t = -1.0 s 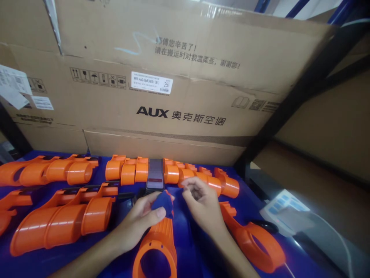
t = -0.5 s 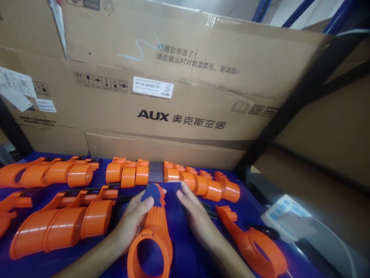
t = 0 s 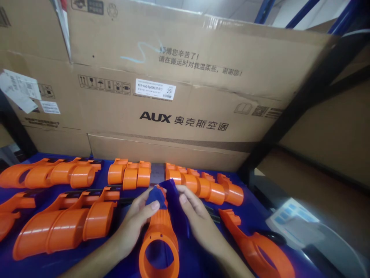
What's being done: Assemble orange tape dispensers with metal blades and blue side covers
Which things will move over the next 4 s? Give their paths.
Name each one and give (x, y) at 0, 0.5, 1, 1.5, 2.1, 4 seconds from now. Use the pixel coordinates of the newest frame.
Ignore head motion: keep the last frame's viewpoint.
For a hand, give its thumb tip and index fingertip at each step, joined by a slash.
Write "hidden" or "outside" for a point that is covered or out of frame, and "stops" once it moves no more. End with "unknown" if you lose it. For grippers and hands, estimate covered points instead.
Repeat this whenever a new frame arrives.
orange tape dispenser body: (160, 238) (171, 221) (170, 218) (167, 213) (160, 195) (160, 198)
small blue side cover: (156, 198) (152, 195) (152, 196) (152, 206) hidden hidden
long blue plastic cover: (175, 202) (176, 193) (174, 196) (177, 202) (169, 208) (179, 181)
left hand: (159, 199)/(165, 188) (158, 196)/(156, 185) (160, 200)/(157, 184) (158, 207)/(152, 179) (159, 205)/(152, 186) (158, 205)/(151, 176)
right hand: (180, 193)/(171, 186) (179, 200)/(175, 186) (176, 201)/(171, 189) (173, 212)/(174, 184) (170, 217)/(173, 193) unknown

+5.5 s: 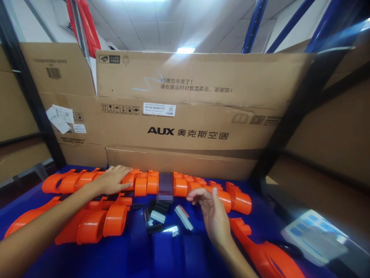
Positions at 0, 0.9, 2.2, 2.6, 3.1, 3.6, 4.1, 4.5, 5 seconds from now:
orange tape dispenser body: (106, 179) (116, 183) stops
orange tape dispenser body: (129, 181) (163, 215) hidden (150, 225) (153, 228) (160, 232) (156, 231) (156, 232) (159, 234)
metal blade: (157, 217) hidden hidden hidden (176, 205) (182, 191) (182, 192) (183, 193) (179, 193)
left hand: (130, 182)/(133, 171) (156, 230)/(176, 206) unknown
right hand: (215, 186)/(191, 196) (187, 191)/(180, 184) (168, 218)/(160, 216) (166, 216)/(164, 218) (186, 202)/(187, 208) (191, 189)/(193, 197) (190, 188)/(193, 198) (190, 189)/(193, 197) (187, 191)/(189, 199)

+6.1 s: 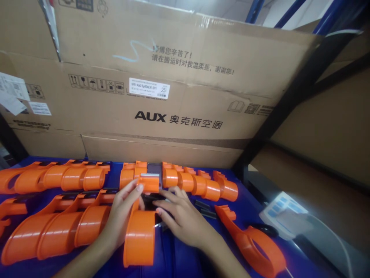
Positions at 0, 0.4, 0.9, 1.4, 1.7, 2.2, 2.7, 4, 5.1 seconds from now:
orange tape dispenser body: (140, 229) (142, 229) (142, 229) (142, 230) (155, 233) (161, 241) (143, 238) (148, 240) (149, 240)
metal blade: (150, 175) (152, 176) (152, 176) (154, 177) (155, 180) hidden hidden hidden hidden
black plastic blade guard: (155, 201) (154, 202) (154, 202) (156, 203) (176, 185) (165, 195) (151, 185) (155, 191) (154, 192)
left hand: (144, 183)/(142, 197) (146, 185)/(146, 192) (147, 185)/(147, 192) (148, 186)/(148, 190) (153, 191)/(154, 184) (163, 206)/(160, 190) (152, 196)/(152, 190) (158, 196)/(158, 191) (157, 198)/(157, 193)
right hand: (160, 209)/(152, 205) (156, 214)/(151, 210) (159, 213)/(155, 215) (163, 211)/(162, 211) (177, 190)/(176, 181) (170, 201)/(165, 189) (175, 202)/(169, 199) (177, 190)/(178, 184) (168, 205)/(172, 214)

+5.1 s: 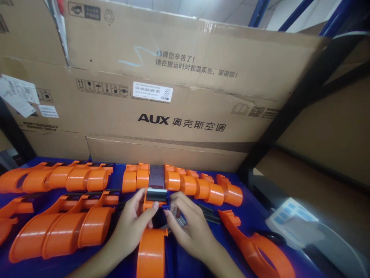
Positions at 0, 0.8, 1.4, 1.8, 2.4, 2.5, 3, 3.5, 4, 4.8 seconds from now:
orange tape dispenser body: (151, 244) (154, 254) (145, 239) (147, 247) (166, 244) (166, 243) (169, 219) (170, 220) (164, 217) (156, 195)
small blue side cover: hidden (175, 217) (145, 189) (147, 196) (158, 208) (157, 205) (149, 198) (150, 199) (148, 204) hidden
long blue plastic cover: hidden hidden hidden hidden (180, 209) (178, 207) (174, 195) (173, 200) (173, 204) (164, 209)
black plastic blade guard: (157, 195) (165, 205) hidden hidden hidden hidden hidden hidden hidden hidden
left hand: (159, 201)/(159, 196) (171, 222)/(168, 193) (149, 190)/(157, 191) (149, 197)/(156, 193) (158, 209)/(162, 193) (156, 206)/(160, 191) (153, 200)/(149, 184) (155, 201)/(149, 182) (149, 204)/(146, 181) (155, 204)/(145, 189)
right hand: (170, 209)/(174, 218) (177, 207)/(169, 189) (170, 207)/(172, 213) (167, 222)/(170, 227) (184, 187)/(189, 198) (182, 189)/(183, 194) (175, 203)/(173, 188) (173, 206)/(170, 189) (170, 213)/(169, 188) (169, 217)/(167, 194)

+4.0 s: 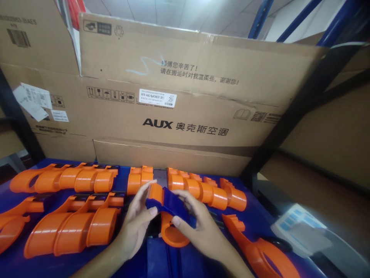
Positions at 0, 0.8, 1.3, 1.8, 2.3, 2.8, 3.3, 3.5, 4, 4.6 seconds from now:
orange tape dispenser body: (169, 219) (160, 197) (163, 205) (170, 211) (164, 222) (116, 177) (118, 177) (120, 179) (119, 179) hidden
long blue plastic cover: (177, 206) (169, 211) (179, 212) (180, 188) (168, 193) (133, 163) hidden hidden hidden hidden
black plastic blade guard: hidden hidden hidden (176, 170) (165, 178) (129, 153) hidden hidden hidden hidden
left hand: (155, 206)/(151, 183) (160, 206)/(150, 191) (153, 205)/(154, 187) (173, 239)/(166, 196) (160, 245)/(165, 207) (120, 189)/(126, 163) (118, 184)/(129, 164) (119, 186)/(130, 168) (122, 185)/(129, 167) (135, 190)/(144, 170)
right hand: (174, 215)/(173, 190) (173, 219)/(171, 196) (178, 220)/(178, 191) (186, 204)/(179, 190) (175, 200)/(167, 207) (187, 193)/(171, 196) (189, 194)/(173, 203) (189, 194)/(171, 203) (191, 193)/(173, 207) (192, 194)/(175, 204)

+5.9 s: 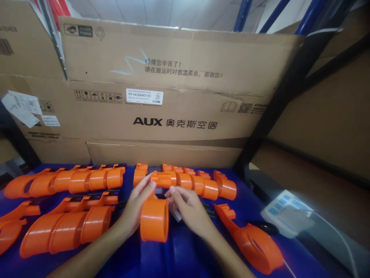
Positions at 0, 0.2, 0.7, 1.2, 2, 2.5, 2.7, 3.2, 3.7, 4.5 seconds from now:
orange tape dispenser body: (155, 212) (139, 215) (138, 222) (140, 224) (152, 230) (150, 230) (149, 230) (147, 232) (153, 234) (155, 236)
metal blade: (159, 224) (159, 224) (159, 226) (166, 189) (174, 183) (172, 184) (171, 184) (170, 186) (169, 186) (165, 188)
left hand: (155, 181)/(156, 174) (143, 181)/(145, 176) (142, 185)/(144, 178) (142, 185)/(144, 178) (152, 192)/(151, 180) (151, 191)/(148, 180) (151, 191)/(149, 180) (151, 190)/(150, 180) (154, 194)/(153, 182) (157, 197)/(155, 185)
right hand: (170, 187)/(168, 198) (167, 209)/(167, 207) (168, 223)/(164, 221) (170, 190)/(173, 192) (180, 180)/(186, 176) (175, 183)/(182, 181) (176, 184)/(181, 182) (173, 187)/(177, 183) (173, 187)/(175, 179) (170, 192)/(171, 176)

